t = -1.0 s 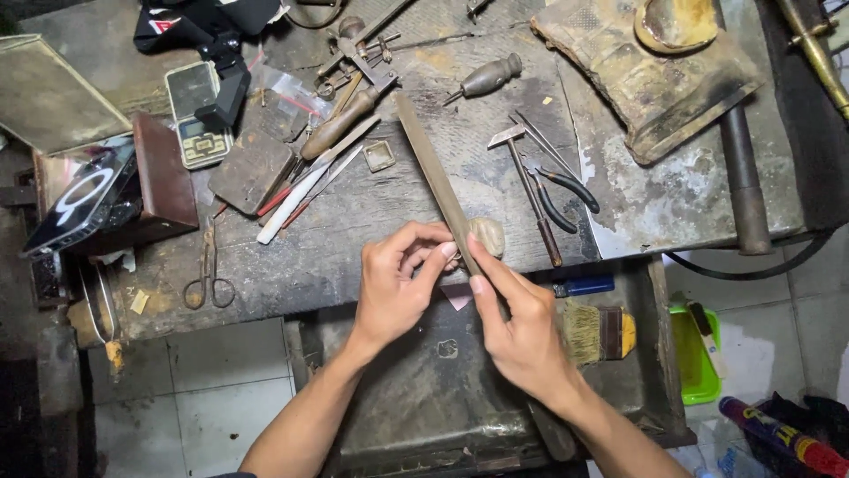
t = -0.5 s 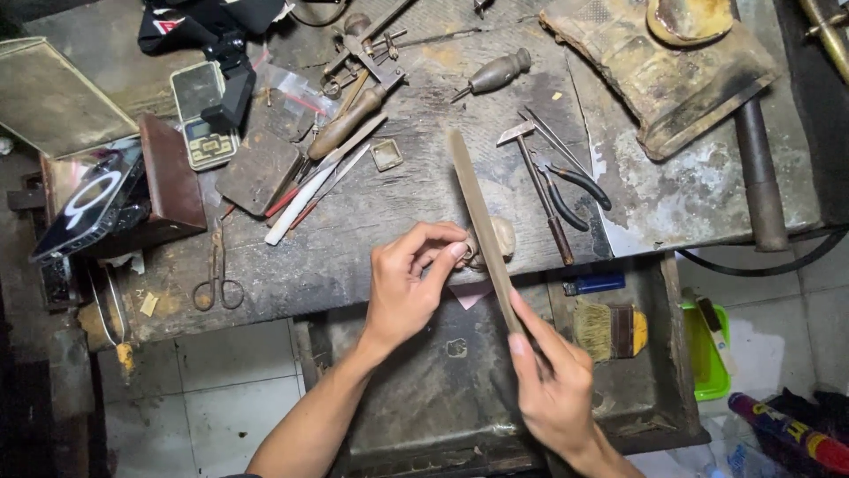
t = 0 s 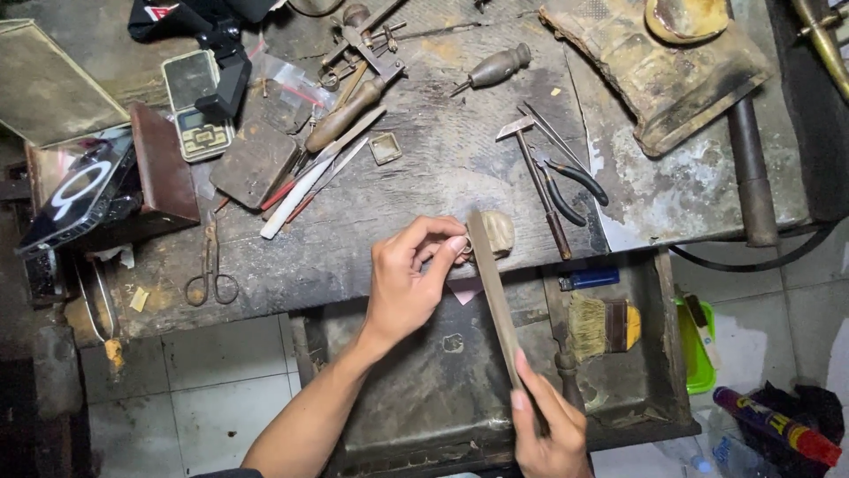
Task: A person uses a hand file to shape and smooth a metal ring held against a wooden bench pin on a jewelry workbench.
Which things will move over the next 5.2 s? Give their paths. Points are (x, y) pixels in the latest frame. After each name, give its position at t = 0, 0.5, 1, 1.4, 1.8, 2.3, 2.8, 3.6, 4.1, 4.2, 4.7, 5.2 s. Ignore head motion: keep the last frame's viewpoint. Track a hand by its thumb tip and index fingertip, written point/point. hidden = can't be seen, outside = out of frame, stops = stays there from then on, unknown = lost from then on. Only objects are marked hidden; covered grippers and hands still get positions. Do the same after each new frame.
long flat metal hand file: (528, 397) (501, 283) (526, 407) (490, 277) (481, 273) (482, 276) (511, 328) (485, 270) (514, 407) (510, 361) (523, 345) (495, 288)
right hand: (518, 393)/(523, 353) (503, 304)/(504, 259) (520, 407)/(525, 369) (487, 292)/(488, 245) (479, 293)/(486, 252) (480, 295)/(487, 254) (513, 349)/(519, 306) (486, 271)/(475, 232) (512, 404)/(516, 366) (503, 364)/(513, 323) (522, 362)/(530, 317) (493, 304)/(493, 255)

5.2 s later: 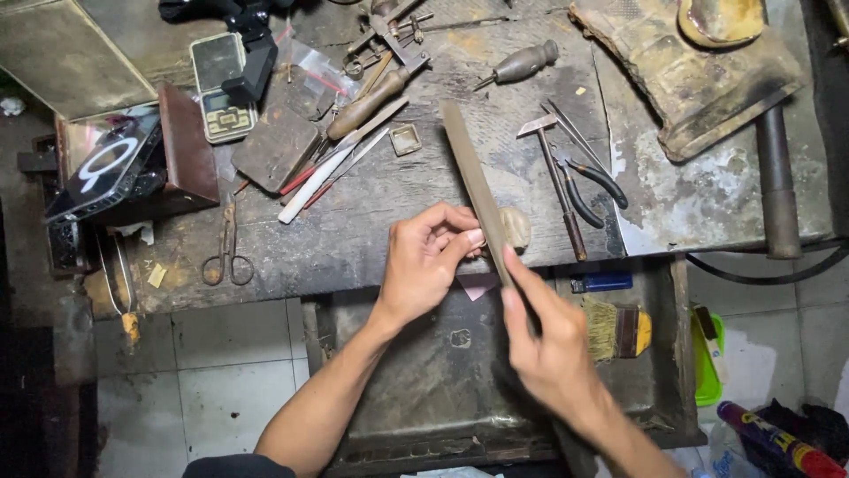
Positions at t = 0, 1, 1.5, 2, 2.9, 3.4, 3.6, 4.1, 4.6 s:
long flat metal hand file: (509, 284) (530, 407) (509, 274) (533, 408) (536, 406) (524, 284) (558, 323) (556, 334) (553, 328)
small metal ring: (482, 240) (484, 236) (484, 241) (484, 236) (485, 236) (483, 241) (473, 238) (470, 249) (486, 265)
left hand: (480, 235)/(476, 233) (477, 236)/(473, 236) (479, 235)/(476, 226) (480, 236)/(476, 234) (480, 236)/(476, 234) (480, 241)/(482, 229) (467, 243)/(471, 223) (463, 258)/(465, 238) (471, 264)/(481, 252)
right hand: (507, 299)/(510, 251) (531, 411)/(534, 376) (503, 272)/(494, 235) (534, 409)/(537, 376) (533, 408)/(538, 373) (519, 299)/(526, 254) (546, 337)/(572, 307) (557, 309)/(591, 275) (491, 272)/(501, 260)

